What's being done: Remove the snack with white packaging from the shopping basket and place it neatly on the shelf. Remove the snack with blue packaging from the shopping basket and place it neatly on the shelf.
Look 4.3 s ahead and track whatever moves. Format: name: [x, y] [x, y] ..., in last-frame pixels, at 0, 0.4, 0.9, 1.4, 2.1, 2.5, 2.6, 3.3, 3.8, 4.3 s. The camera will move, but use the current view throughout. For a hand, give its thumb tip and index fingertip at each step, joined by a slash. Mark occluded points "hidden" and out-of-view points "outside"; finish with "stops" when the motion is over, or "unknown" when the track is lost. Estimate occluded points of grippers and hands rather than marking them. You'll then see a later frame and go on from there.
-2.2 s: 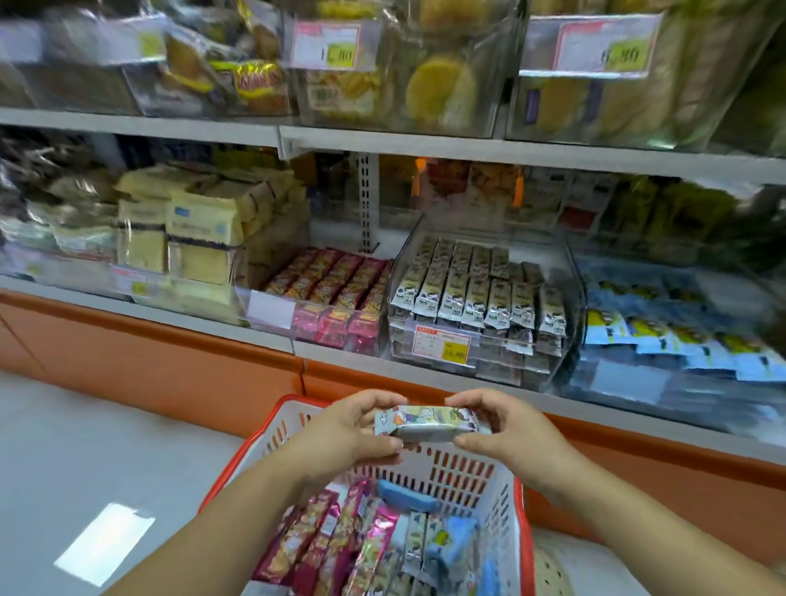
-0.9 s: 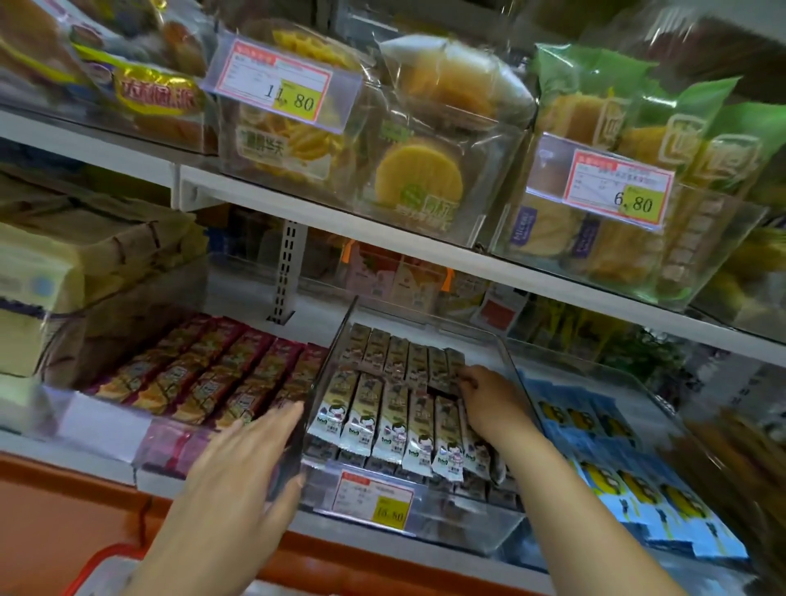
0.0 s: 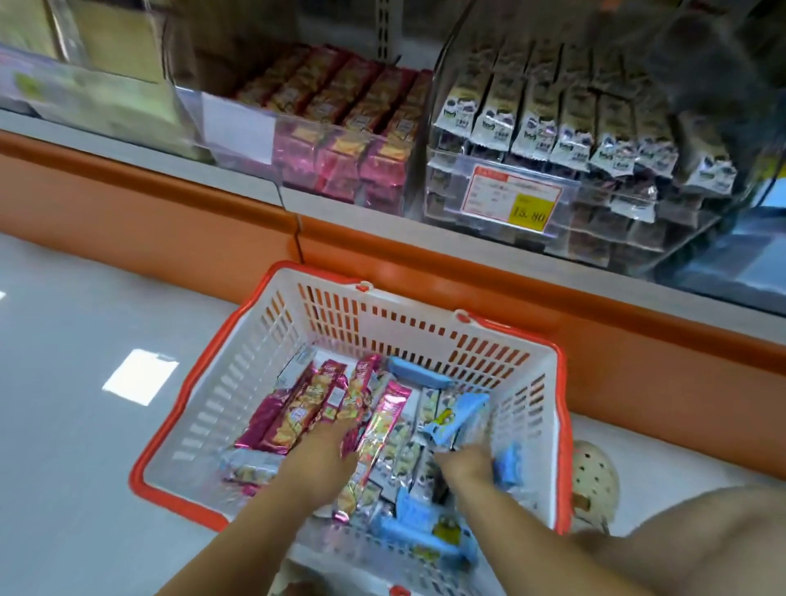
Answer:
white snack bar: hidden [422, 474] [431, 417] [666, 155] [669, 94] [664, 89] stops
blue Minion snack pack: [457, 418] [457, 418] [457, 418] [457, 418] [457, 418] [457, 418] [457, 418] [455, 417] [427, 407] [663, 304]
left hand: [356, 450]/[355, 414] [371, 454]/[372, 433] [425, 392]/[420, 388] [582, 136]/[572, 81] [446, 136]/[437, 42] [439, 199]/[451, 135] [432, 271]/[445, 226] [372, 449]/[374, 426] [420, 399]/[428, 402] [675, 300]/[680, 278]
right hand: [432, 454]/[456, 454] [417, 478]/[437, 482] [427, 465]/[439, 410] [704, 230]/[738, 143] [680, 105]/[677, 79] [695, 51]/[674, 24] [577, 181]/[559, 164] [431, 433]/[440, 444] [433, 439]/[439, 416] [694, 354]/[720, 298]

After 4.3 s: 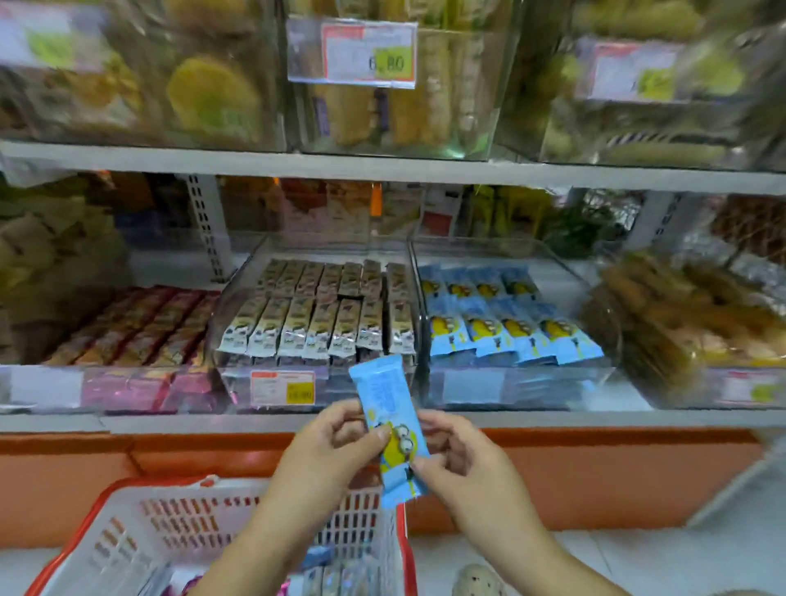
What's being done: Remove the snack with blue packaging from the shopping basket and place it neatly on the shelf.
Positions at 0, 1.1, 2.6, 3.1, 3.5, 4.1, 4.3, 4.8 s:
blue Minion snack pack: [392, 430] [439, 266] stops
blue Minion snack pack: hidden hidden outside [443, 324] [484, 259] [469, 268] [462, 272] [462, 272]
left hand: [390, 428]/[394, 410] [426, 322]/[421, 278] outside [375, 320]/[373, 290] [437, 312]/[433, 278] [401, 342]/[406, 307] [253, 473]/[263, 444] outside
right hand: [416, 462]/[410, 420] [463, 234]/[452, 223] outside [471, 362]/[459, 319] [494, 270]/[488, 263] [455, 235]/[450, 218] [322, 442]/[306, 430] [304, 547]/[306, 554]

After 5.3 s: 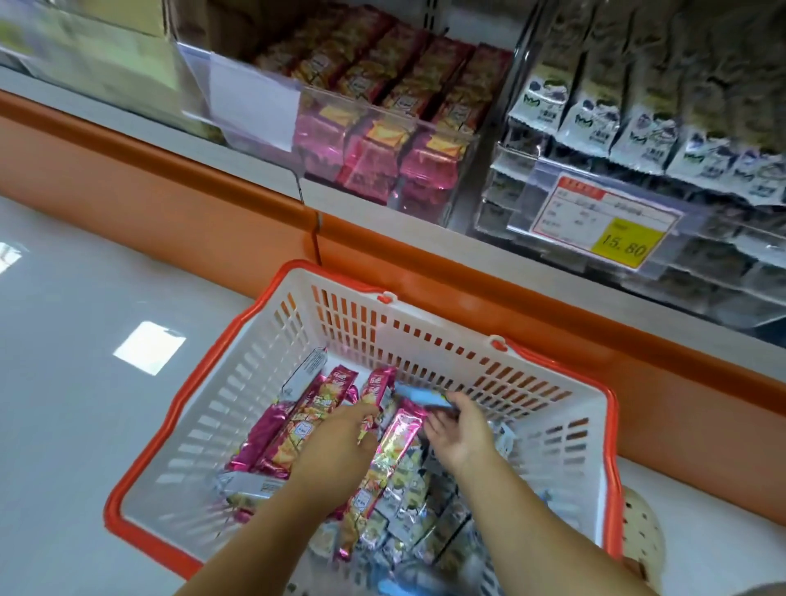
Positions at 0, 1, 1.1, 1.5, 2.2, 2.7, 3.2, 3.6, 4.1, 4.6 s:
blue Minion snack pack: [425, 397] outside outside outside outside stops
blue Minion snack pack: [399, 587] [399, 587] [399, 587] [399, 587] [399, 587] [399, 587] [411, 595] [432, 559] [615, 496] outside
left hand: [370, 424]/[376, 397] outside outside outside outside [358, 534]/[372, 504] [356, 543]/[371, 510] [403, 531]/[423, 507] [595, 422]/[607, 374] outside
right hand: [437, 397]/[434, 394] outside outside outside outside [447, 559]/[444, 554] outside/[390, 585] [434, 529]/[421, 540] [730, 587]/[696, 500] outside

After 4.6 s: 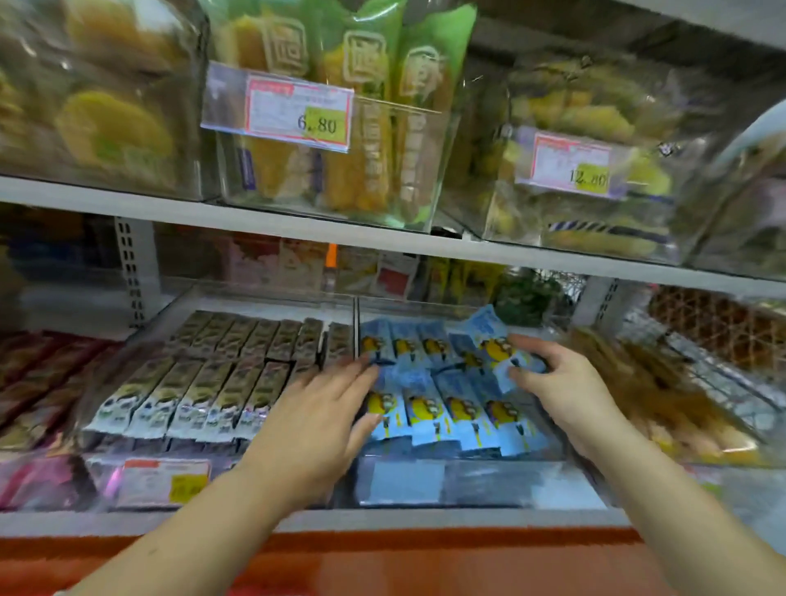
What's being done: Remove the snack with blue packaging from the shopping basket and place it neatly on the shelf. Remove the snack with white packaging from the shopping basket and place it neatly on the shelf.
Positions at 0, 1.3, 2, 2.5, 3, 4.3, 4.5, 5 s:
blue Minion snack pack: [497, 347] hidden hidden [445, 360] stops
white snack bar: hidden hidden outside outside [133, 387] [137, 365] stops
left hand: [384, 411]/[379, 361] outside outside outside [84, 424]/[114, 381] outside outside outside
right hand: [507, 369]/[504, 341] outside outside outside [121, 420]/[125, 368] outside outside outside

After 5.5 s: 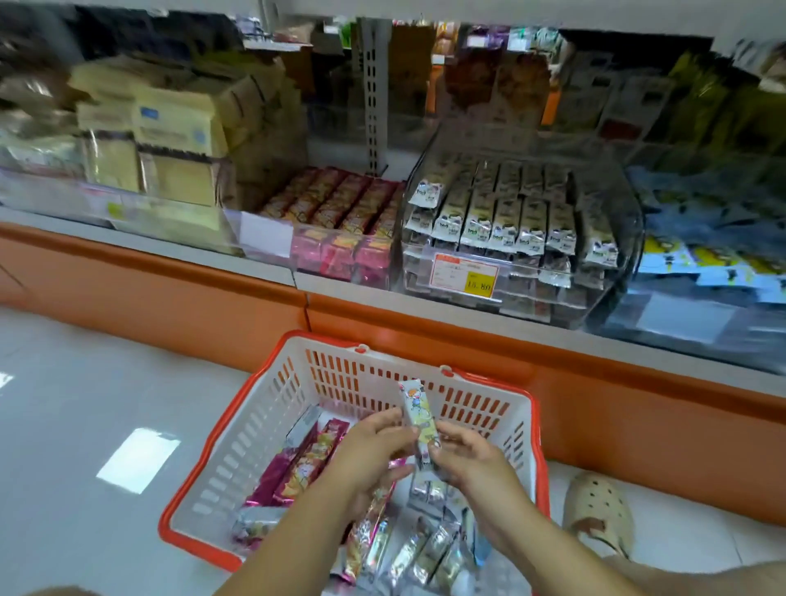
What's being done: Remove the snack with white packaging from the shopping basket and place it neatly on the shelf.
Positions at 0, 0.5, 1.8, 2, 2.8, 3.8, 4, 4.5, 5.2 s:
white snack bar: [420, 420] [491, 213] [463, 181] stops
white snack bar: hidden hidden hidden hidden [407, 476] [500, 182] [490, 180] stops
left hand: [418, 429]/[417, 412] [484, 235]/[498, 197] [368, 493]/[373, 470] [354, 499]/[360, 482] [386, 497]/[401, 477] [443, 218]/[449, 167] [441, 223]/[444, 174] [390, 291]/[399, 258] [361, 499]/[369, 482]
right hand: [428, 451]/[426, 422] [495, 245]/[495, 203] [437, 511]/[424, 498] [428, 531]/[415, 526] [413, 477]/[422, 443] [498, 167]/[518, 157] [491, 167]/[498, 171] [496, 237]/[481, 221] [437, 548]/[430, 531]

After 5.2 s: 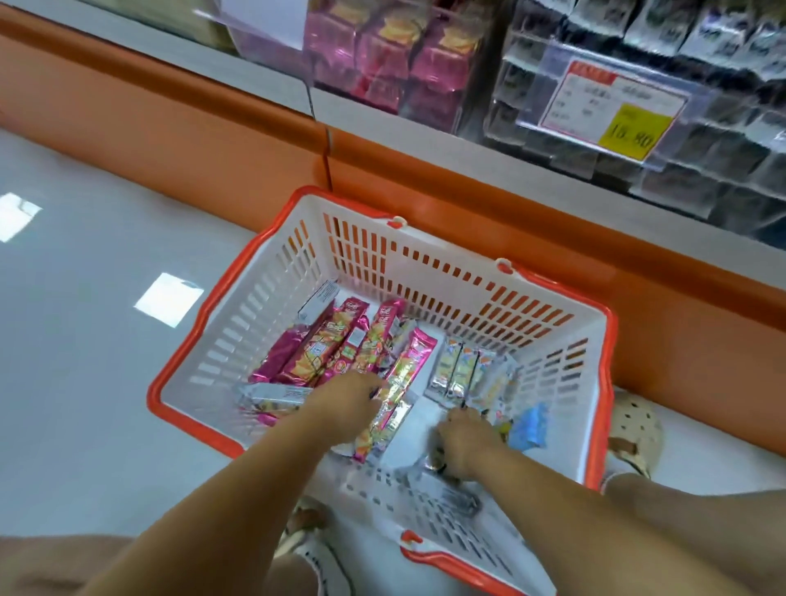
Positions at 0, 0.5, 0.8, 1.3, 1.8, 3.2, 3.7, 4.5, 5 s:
white snack bar: hidden hidden [424, 436] [465, 356] outside outside stops
white snack bar: [393, 425] [393, 425] [393, 425] [393, 425] [393, 425] [393, 425] [408, 407] [469, 364] outside
left hand: [377, 397]/[386, 379] [379, 409]/[388, 385] [378, 420]/[388, 388] [437, 346]/[452, 334] [769, 152]/[743, 129] [411, 343]/[427, 314] [364, 390]/[375, 361] [454, 384]/[460, 361] [751, 128]/outside
right hand: [451, 449]/[443, 431] [468, 449]/[450, 427] [448, 437]/[444, 425] [504, 361]/[488, 351] outside [499, 337]/[486, 326] [405, 414]/[416, 384] [511, 340]/[485, 339] outside

